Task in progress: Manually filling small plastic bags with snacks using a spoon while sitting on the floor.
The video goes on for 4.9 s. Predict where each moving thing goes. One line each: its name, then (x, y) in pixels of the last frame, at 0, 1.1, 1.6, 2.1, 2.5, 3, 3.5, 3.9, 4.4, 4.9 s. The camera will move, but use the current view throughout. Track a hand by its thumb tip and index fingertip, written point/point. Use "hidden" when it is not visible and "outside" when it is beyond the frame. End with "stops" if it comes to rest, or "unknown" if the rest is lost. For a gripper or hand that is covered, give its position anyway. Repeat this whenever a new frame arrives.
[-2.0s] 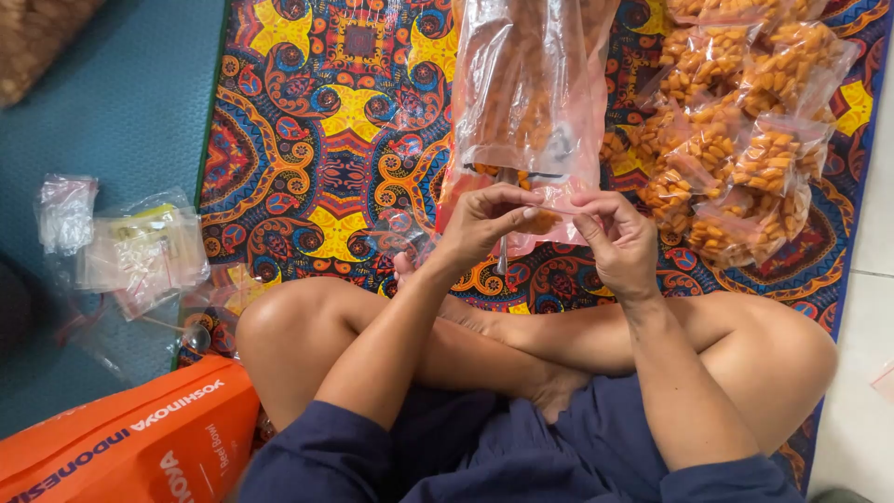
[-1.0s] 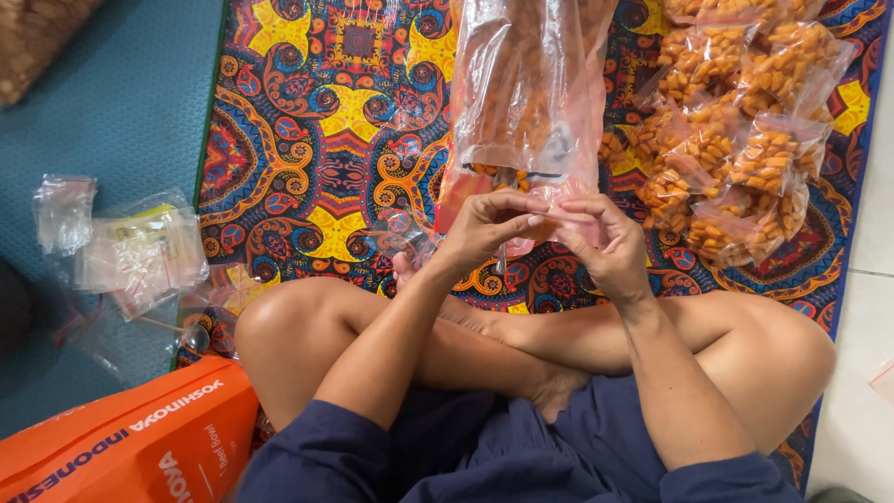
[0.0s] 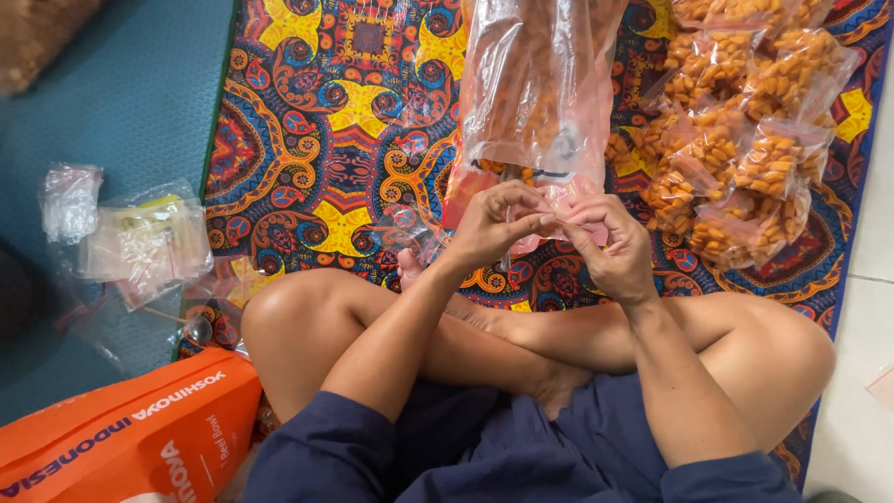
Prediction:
small clear zip bag of orange snacks: (556, 219) (794, 164) (777, 167) stops
small clear zip bag: hidden hidden hidden hidden (406, 170) (496, 278) (413, 271) (503, 242) (548, 206) (543, 235)
empty small clear zip bag: hidden hidden hidden hidden hidden (504, 290) (571, 330) (472, 268) (410, 226) (410, 226)
left hand: (552, 220)/(548, 214) (440, 219)/(436, 194) (433, 223)/(431, 207) (458, 225)/(457, 208) (379, 174)/(391, 164) (512, 300)/(496, 263) (402, 271)/(385, 267) (510, 245)/(481, 218) (536, 223)/(526, 190) (550, 259)/(547, 227)
right hand: (561, 225)/(570, 226) (798, 187)/(833, 176) (715, 216)/(741, 189) (699, 231)/(704, 211) (690, 244)/(690, 218) (596, 334)/(643, 271) (604, 296)/(615, 292) (490, 272)/(494, 258) (574, 232)/(568, 222) (548, 247)/(544, 243)

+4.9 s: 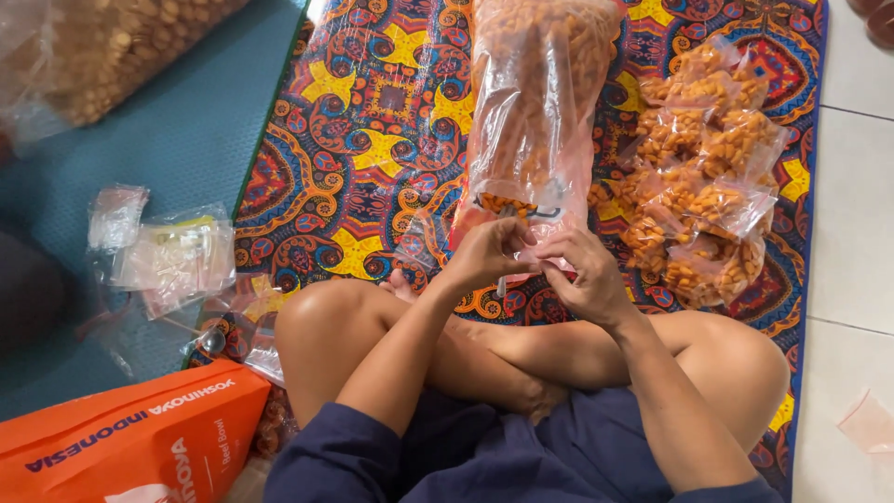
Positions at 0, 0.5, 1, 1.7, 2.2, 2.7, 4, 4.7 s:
small clear zip bag: (531, 253) (528, 256) (526, 257) (518, 257) (533, 244) (491, 212) (499, 220) (496, 220)
metal spoon: (501, 284) (501, 284) (501, 284) (501, 284) (501, 284) (511, 251) (539, 259) (552, 243)
left hand: (537, 277)/(534, 249) (529, 270)/(528, 247) (517, 262)/(511, 251) (531, 287)/(539, 232) (529, 263)/(525, 231) (517, 229)/(508, 198) (513, 246)/(506, 211) (515, 245)/(505, 210)
right hand: (535, 261)/(531, 256) (530, 269)/(534, 270) (536, 262)/(539, 263) (520, 284)/(521, 281) (553, 248)/(555, 234) (502, 284)/(517, 255) (570, 280)/(562, 267) (595, 285)/(581, 267)

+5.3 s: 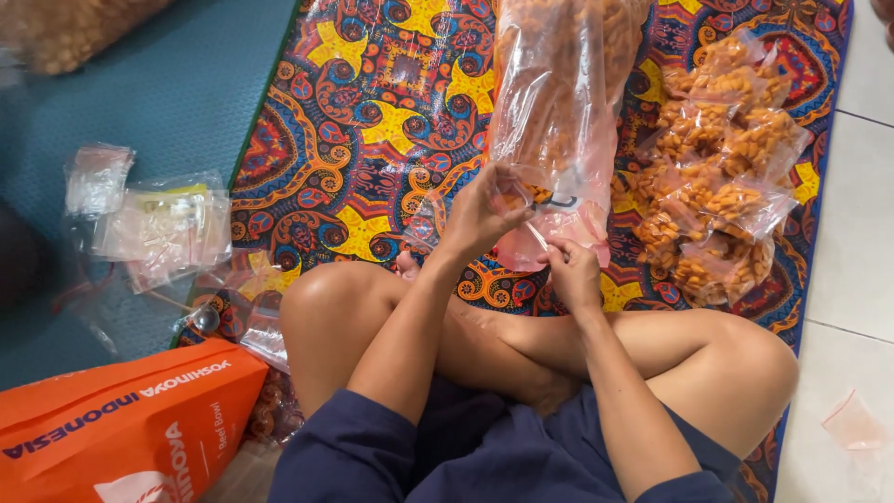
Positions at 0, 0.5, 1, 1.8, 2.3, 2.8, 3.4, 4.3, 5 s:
small clear zip bag: (511, 193) (515, 202) (523, 214) (509, 191) (511, 195) (523, 207) (507, 195) stops
metal spoon: (535, 232) (556, 242) (569, 243) (536, 232) (546, 250) (574, 241) (559, 236) (570, 243) (578, 241)
left hand: (533, 218)/(520, 177) (536, 227)/(524, 188) (537, 244)/(529, 203) (530, 210)/(519, 172) (530, 222)/(519, 183) (536, 236)/(529, 193) (530, 214)/(518, 179) (534, 227)/(527, 189) (532, 216)/(519, 180)
right hand: (549, 249)/(544, 241) (586, 273)/(580, 258) (609, 290)/(600, 271) (551, 249)/(544, 244) (574, 274)/(568, 261) (610, 292)/(604, 273) (579, 251)/(576, 249) (602, 279)/(598, 262) (599, 269)/(593, 261)

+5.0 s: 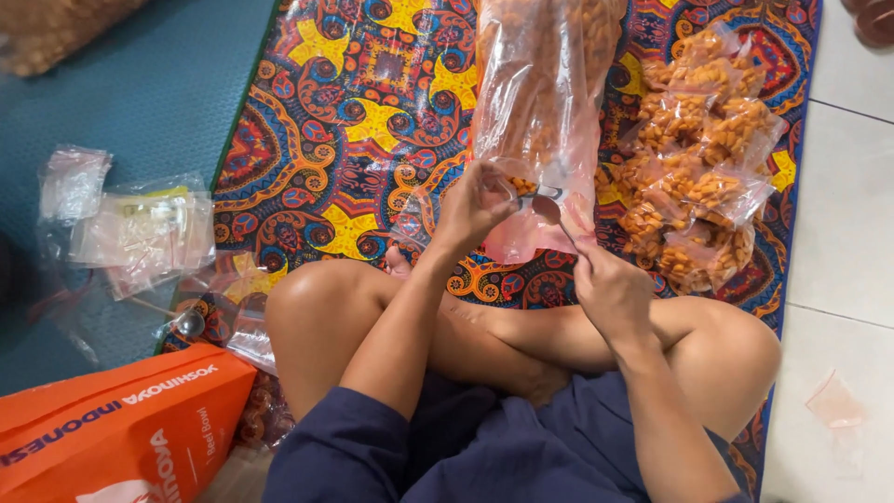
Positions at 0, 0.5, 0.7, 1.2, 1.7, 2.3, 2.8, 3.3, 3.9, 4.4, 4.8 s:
small clear zip bag: (496, 190) (496, 184) (497, 183) (503, 198) (502, 194) (501, 187) (495, 190) (515, 207) (488, 186) (492, 184) (507, 197)
metal spoon: (563, 229) (525, 224) (523, 235) (562, 239) (567, 222) (533, 228) (542, 240) (562, 231) (533, 215) (519, 227) (567, 239)
left hand: (517, 207)/(503, 171) (519, 201)/(504, 166) (518, 204)/(506, 169) (524, 220)/(515, 179) (524, 220)/(515, 179) (524, 203)/(514, 169) (517, 210)/(508, 174) (531, 235)/(522, 191) (513, 197)/(500, 167) (519, 199)/(505, 166) (526, 221)/(518, 181)
right hand: (585, 257)/(579, 250) (538, 239)/(535, 234) (543, 248)/(538, 241) (596, 277)/(593, 261) (599, 268)/(588, 254) (550, 244)/(545, 236) (576, 268)/(571, 255) (599, 275)/(589, 259) (549, 233)/(545, 227) (539, 240)/(534, 233) (602, 276)/(597, 261)

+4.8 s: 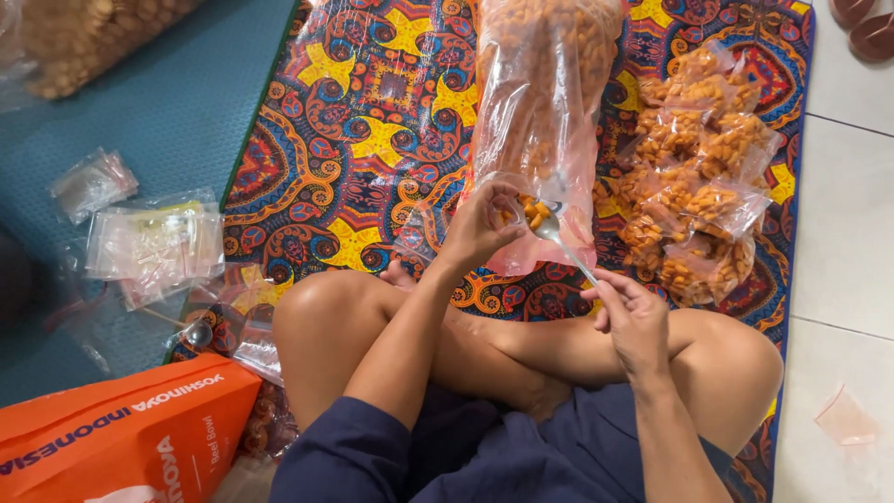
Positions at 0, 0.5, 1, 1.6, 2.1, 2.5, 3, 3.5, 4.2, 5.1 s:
small clear zip bag: (506, 208) (508, 214) (494, 200) (489, 193) (486, 194) (483, 194) (485, 195) (492, 199) (491, 201) (515, 223)
metal spoon: (566, 249) (560, 232) (555, 228) (523, 230) (519, 230) (522, 232) (522, 232) (532, 244) (516, 241) (562, 241)
left hand: (524, 232)/(517, 192) (529, 240)/(521, 194) (522, 215)/(504, 172) (519, 210)/(500, 168) (516, 212)/(496, 170) (512, 206)/(494, 169) (514, 210)/(497, 171) (518, 219)/(503, 178) (517, 219)/(502, 176) (535, 248)/(529, 201)
right hand: (601, 286)/(596, 271) (594, 282)/(584, 264) (574, 258)/(571, 251) (538, 237)/(532, 235) (533, 242)/(532, 235) (535, 240)/(526, 243) (537, 246)/(536, 243) (547, 261)/(546, 254) (530, 252)/(527, 245) (590, 293)/(581, 275)

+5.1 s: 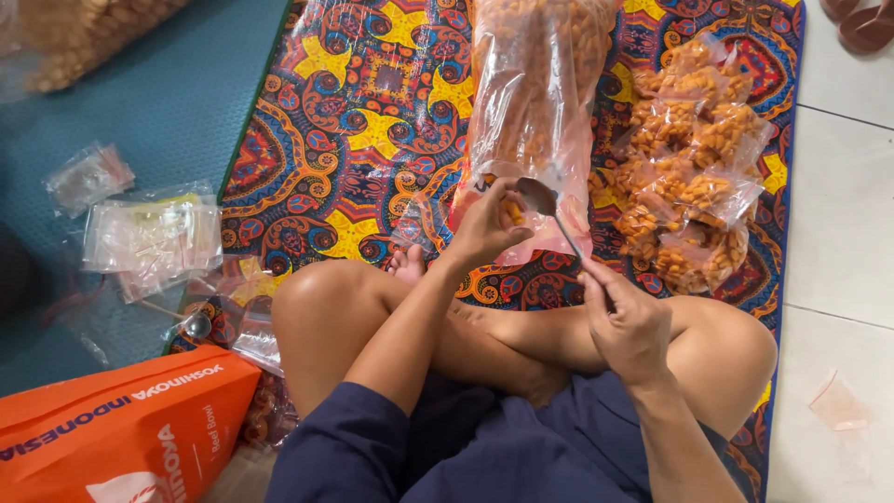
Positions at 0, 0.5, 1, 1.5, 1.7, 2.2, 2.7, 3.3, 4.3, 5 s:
small clear zip bag: (513, 211) (513, 210) (530, 224) (522, 223) (519, 222) (519, 230) (527, 231) (538, 231) stops
metal spoon: (560, 225) (535, 237) (503, 190) stops
left hand: (533, 236)/(526, 189) (542, 230)/(521, 190) (548, 248)/(533, 200) (531, 240)/(513, 190) (525, 245)/(510, 188) (535, 220)/(526, 213) (533, 215)/(531, 206) (536, 226)/(530, 221) (539, 233)/(538, 210) (543, 244)/(543, 208)
right hand: (588, 277)/(579, 259) (545, 248)/(569, 221) (542, 225)/(538, 208) (526, 231)/(532, 209) (531, 220)/(529, 209) (532, 231)/(536, 209) (546, 219)/(546, 214) (548, 235)/(553, 228) (541, 236)/(547, 228) (540, 239)/(544, 234)

